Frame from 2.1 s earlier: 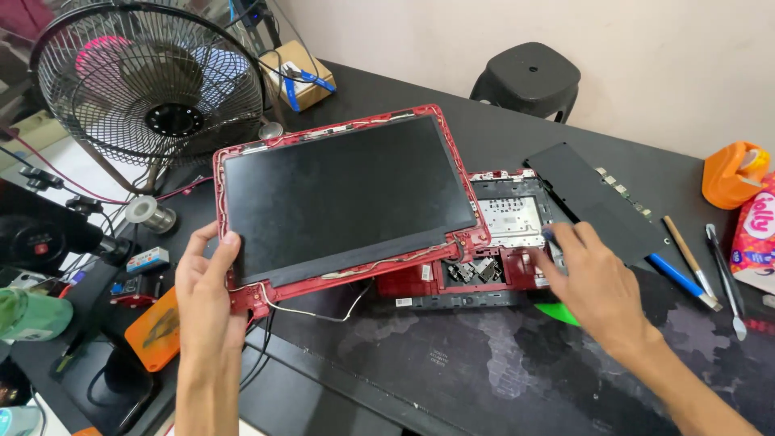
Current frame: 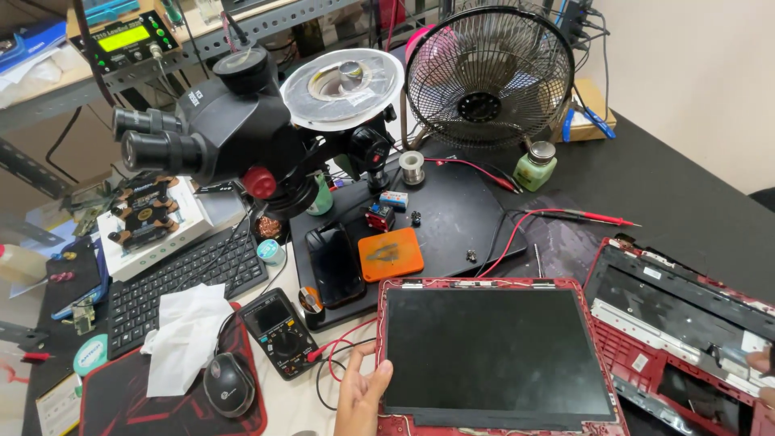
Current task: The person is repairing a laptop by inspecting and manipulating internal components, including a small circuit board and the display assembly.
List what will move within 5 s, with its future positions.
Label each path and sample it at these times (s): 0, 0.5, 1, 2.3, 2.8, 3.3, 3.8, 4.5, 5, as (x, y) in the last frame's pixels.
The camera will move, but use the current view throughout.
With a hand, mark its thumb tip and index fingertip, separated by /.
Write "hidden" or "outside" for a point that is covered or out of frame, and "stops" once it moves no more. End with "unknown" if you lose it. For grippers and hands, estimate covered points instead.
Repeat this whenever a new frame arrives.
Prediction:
red laptop display assembly: (494, 357) (486, 347) (486, 338) (470, 351) stops
blue-handled screwdriver: hidden hidden (698, 369) (529, 333) (539, 327) (532, 313) (542, 313) (536, 320) (541, 320)
small metal laptop hinge: hidden hidden (674, 368) (499, 338) (502, 330) (499, 316) stops
left hand: (387, 363)/(386, 345) (385, 360)/(382, 344) (389, 350)/(386, 335) (411, 376)/(389, 324) (436, 383)/(399, 322) (497, 339)/(506, 301) (500, 324)/(506, 290) (495, 330)/(502, 298) (499, 335)/(492, 305)

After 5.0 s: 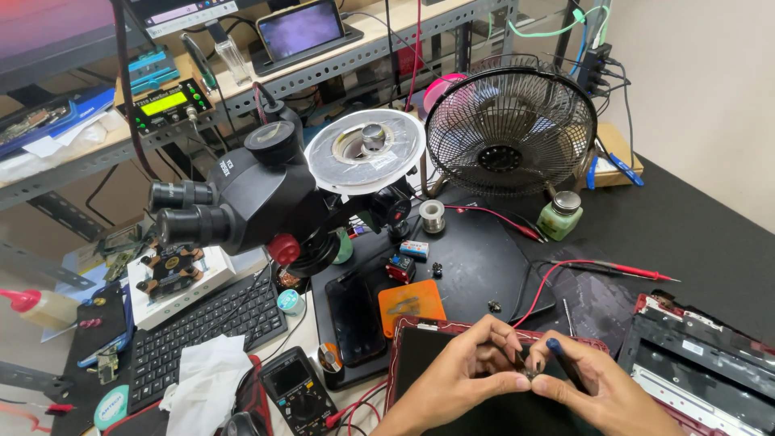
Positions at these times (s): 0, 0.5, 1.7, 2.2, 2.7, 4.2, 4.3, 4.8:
red laptop display assembly: (494, 397) (494, 397) (498, 404) (491, 401) (483, 397) (483, 381) stops
blue-handled screwdriver: (568, 366) (579, 363) (675, 397) (665, 384) (655, 372) outside outside outside
small metal laptop hinge: (528, 367) (522, 361) (628, 375) (623, 360) (612, 350) outside stops
left hand: (525, 386)/(517, 352) (522, 371)/(505, 346) outside unknown
right hand: (534, 388)/(535, 373) (536, 376)/(544, 359) (633, 385)/(625, 376) (627, 372)/(619, 366) (623, 362)/(611, 358) outside outside outside

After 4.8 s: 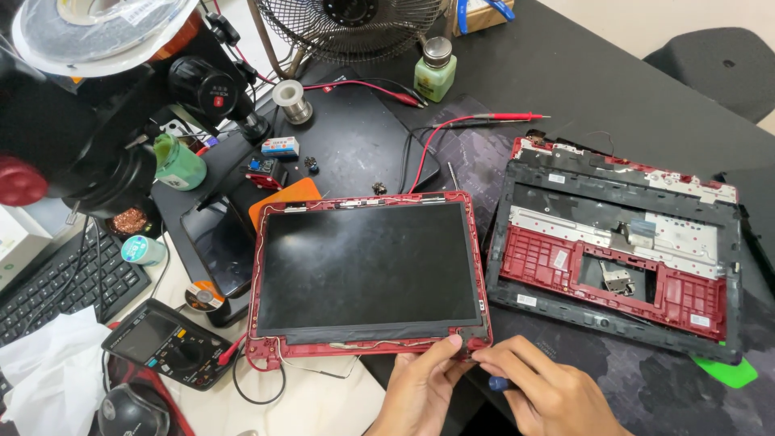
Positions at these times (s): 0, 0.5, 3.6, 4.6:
red laptop display assembly: (368, 274) (366, 275) (353, 279) (353, 279)
blue-handled screwdriver: (500, 384) (502, 368) hidden (538, 200)
small metal laptop hinge: (470, 351) (469, 355) (455, 342) (426, 375)
small dark metal hinge bracket: (378, 188) (378, 188) hidden (433, 206)
left hand: (452, 339)/(453, 326) (455, 339)/(459, 333) (367, 196)/(367, 192) (424, 217)/(431, 195)
right hand: (521, 392)/(485, 355) (488, 389)/(477, 355) (494, 348)/(477, 319) (478, 206)/(469, 202)

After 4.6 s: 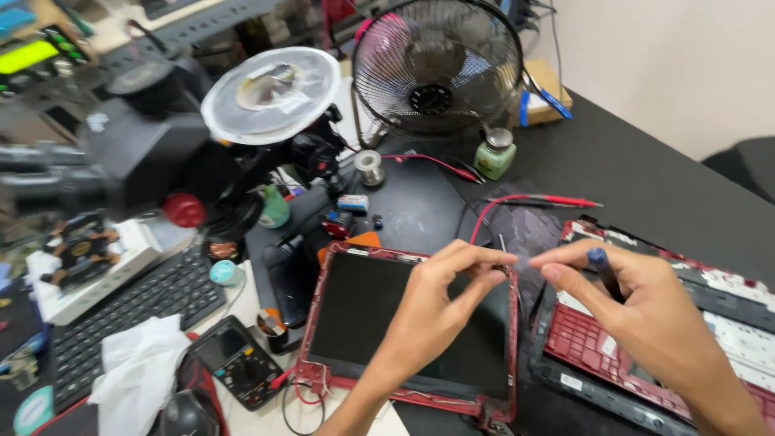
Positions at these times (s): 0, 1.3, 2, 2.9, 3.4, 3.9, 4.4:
blue-handled screwdriver: (608, 276) (623, 332) (622, 319) (620, 335) (635, 359) (592, 312) (565, 288)
small dark metal hinge bracket: (505, 269) (517, 300) (526, 308) (523, 336) (534, 310) (517, 275) (507, 274)
left hand: (502, 279)/(509, 261) (511, 304)/(507, 283) (525, 320)/(514, 293) (531, 346)/(518, 313) (527, 318)/(518, 299) (522, 283)/(512, 264) (506, 279)/(502, 265)
right hand: (548, 275)/(539, 269) (544, 325)/(544, 297) (554, 317)/(551, 310) (552, 337)/(550, 337) (554, 327)/(553, 299) (539, 292)/(544, 271) (521, 283)/(526, 269)

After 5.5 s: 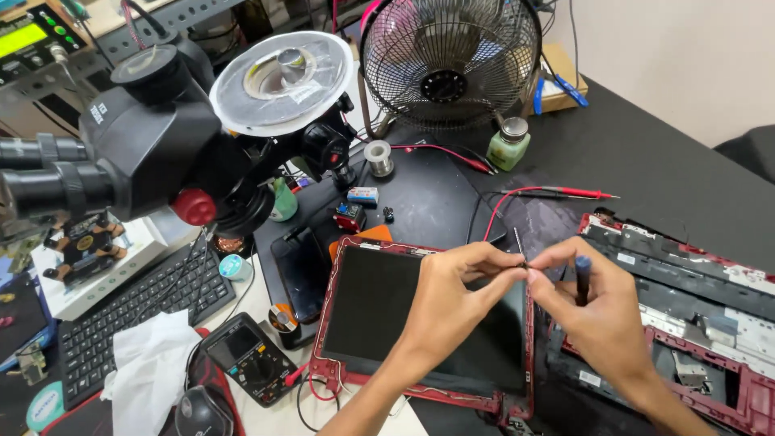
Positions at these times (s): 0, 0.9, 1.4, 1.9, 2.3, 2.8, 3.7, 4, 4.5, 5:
blue-handled screwdriver: (582, 279) (483, 231) (503, 219) (550, 250) (549, 256) (544, 272) (519, 236) (478, 237) (487, 224) (516, 238)
small dark metal hinge bracket: (524, 265) (434, 226) (442, 232) (465, 245) (473, 251) (477, 249) (445, 237) (433, 224) (438, 227) (451, 235)
left hand: (516, 274)/(516, 260) (431, 233)/(427, 225) (434, 236)/(441, 225) (456, 248)/(461, 236) (465, 257)/(465, 243) (470, 259)/(467, 244) (440, 242)/(439, 236) (427, 229)/(425, 224) (432, 232)/(430, 224) (444, 240)/(442, 231)
right hand: (533, 280)/(541, 275) (449, 229)/(449, 213) (470, 227)/(472, 219) (493, 255)/(489, 247) (491, 265)/(486, 256) (498, 262)/(495, 236) (476, 241)/(480, 230) (460, 236)/(465, 226) (469, 232)/(468, 221) (470, 242)/(468, 234)

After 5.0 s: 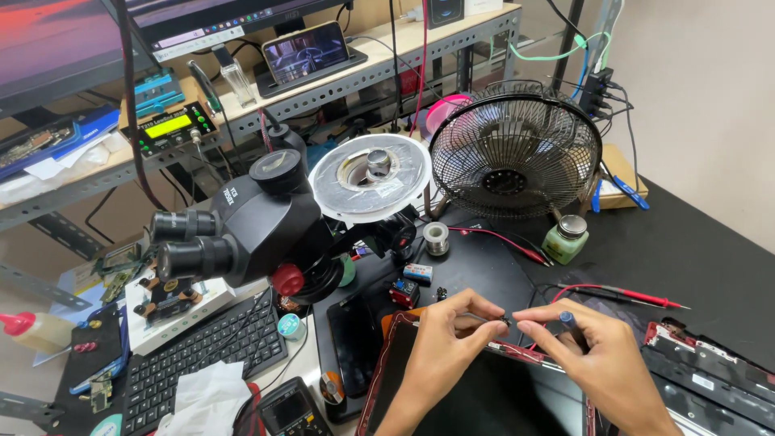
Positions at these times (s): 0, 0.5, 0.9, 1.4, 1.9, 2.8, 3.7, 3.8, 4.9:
blue-handled screwdriver: (574, 331) (565, 336) (586, 340) (567, 360) (551, 358) (578, 315) (557, 303) (571, 302) (661, 394)
small dark metal hinge bracket: (506, 320) (507, 323) (514, 320) (521, 327) (517, 329) (490, 318) (497, 313) (503, 315) (563, 390)
left hand: (500, 324)/(498, 315) (505, 328)/(503, 320) (506, 326)/(506, 317) (515, 332)/(514, 323) (510, 333)/(509, 322) (489, 321)/(490, 312) (492, 320)/(495, 308) (496, 324)/(502, 312) (551, 390)/(557, 370)
right hand: (525, 328)/(522, 319) (520, 331)/(523, 322) (536, 334)/(531, 318) (533, 341)/(536, 320) (531, 348)/(533, 326) (538, 312)/(542, 301) (529, 305)/(527, 294) (537, 306)/(535, 294) (588, 393)/(574, 385)

